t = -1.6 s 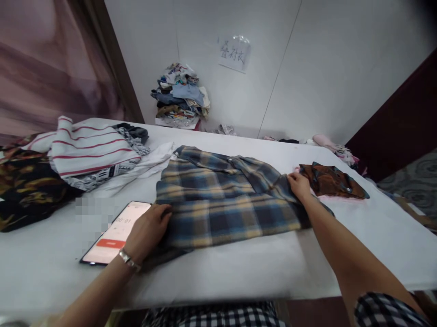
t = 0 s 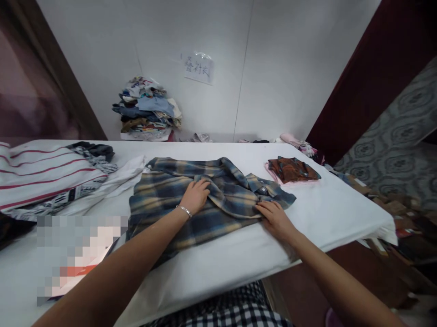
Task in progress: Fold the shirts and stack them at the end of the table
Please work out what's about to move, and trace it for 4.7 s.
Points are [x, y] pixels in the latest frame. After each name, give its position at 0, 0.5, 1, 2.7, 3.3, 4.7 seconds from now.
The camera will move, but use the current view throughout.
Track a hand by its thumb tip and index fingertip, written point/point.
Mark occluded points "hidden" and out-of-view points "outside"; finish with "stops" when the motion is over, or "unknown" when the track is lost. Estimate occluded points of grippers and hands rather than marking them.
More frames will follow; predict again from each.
blue and yellow plaid shirt: [205, 200] [202, 200] [202, 200] [202, 199] [215, 198] [209, 197]
left hand: [207, 194]/[212, 193] [176, 223]/[183, 216] [160, 255]/[170, 248] [167, 240]/[165, 227] [161, 231]/[160, 231] [158, 223]/[153, 223]
right hand: [266, 216]/[254, 207] [283, 206]/[273, 198] [286, 202]/[276, 196] [288, 190]/[287, 186] [245, 208]/[241, 200] [248, 200]/[247, 198]

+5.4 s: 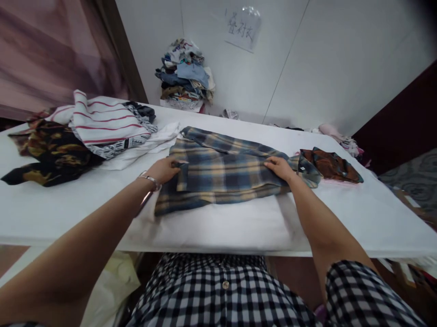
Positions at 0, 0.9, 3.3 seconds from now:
left hand: [180, 169]/[179, 167] [153, 204]/[155, 197] [199, 143]/[202, 135]
right hand: [265, 164]/[265, 165] [287, 182]/[285, 179] [303, 116]/[286, 117]

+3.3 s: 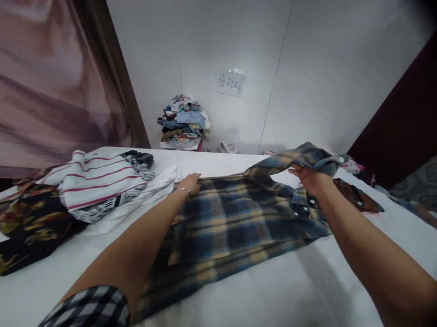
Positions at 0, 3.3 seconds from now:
blue and yellow plaid shirt: [236, 221] [229, 232]
left hand: [200, 185]/[202, 176] [180, 215]/[180, 215]
right hand: [304, 155]/[287, 155] [289, 191]/[288, 190]

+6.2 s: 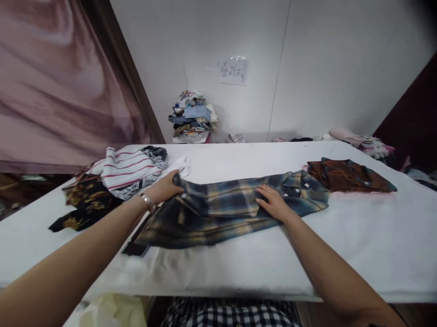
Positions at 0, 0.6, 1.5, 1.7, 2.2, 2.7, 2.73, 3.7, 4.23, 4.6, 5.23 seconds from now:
blue and yellow plaid shirt: [229, 209] [259, 203] [240, 209] [238, 209] [228, 210] [256, 204] [256, 206] [258, 206] [257, 203] [253, 194] [237, 217]
right hand: [257, 199]/[255, 189] [269, 191]/[265, 182] [226, 228]/[222, 209] [216, 251]/[216, 223] [217, 236]/[220, 214] [278, 195]/[267, 195] [277, 197]/[269, 196] [284, 218]/[287, 211] [280, 210]/[274, 213] [278, 194]/[276, 194] [271, 243]/[261, 231]

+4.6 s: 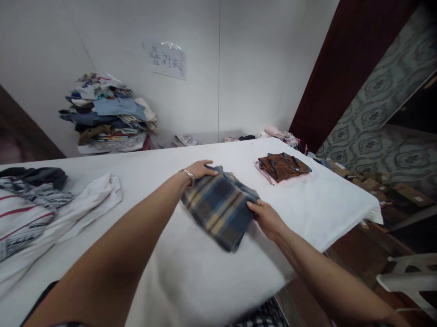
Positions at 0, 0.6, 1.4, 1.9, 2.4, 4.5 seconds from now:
blue and yellow plaid shirt: [221, 207] [208, 242] [210, 254] [210, 245] [209, 247] [287, 163]
left hand: [219, 173]/[214, 163] [174, 285]/[166, 246] [175, 255]/[168, 238] [204, 241]/[198, 223] [202, 286]/[206, 255] [192, 288]/[202, 272]
right hand: [247, 202]/[244, 200] [250, 256]/[238, 248] [242, 238]/[237, 219] [206, 244]/[208, 219] [244, 268]/[236, 262] [284, 179]/[285, 178]

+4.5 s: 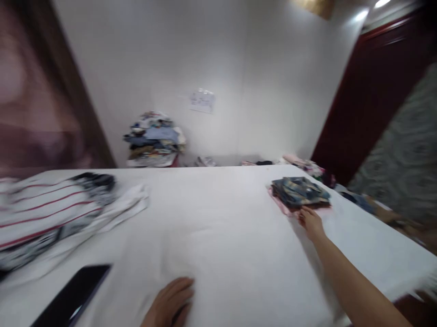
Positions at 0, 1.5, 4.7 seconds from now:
white shirt with red stripes: hidden [18, 205] [209, 245]
left hand: [186, 309]/[198, 293] [62, 192]/[51, 195] [149, 248]/[151, 243]
right hand: [297, 209]/[300, 208] [191, 257]/[189, 257] [247, 266]/[241, 245]

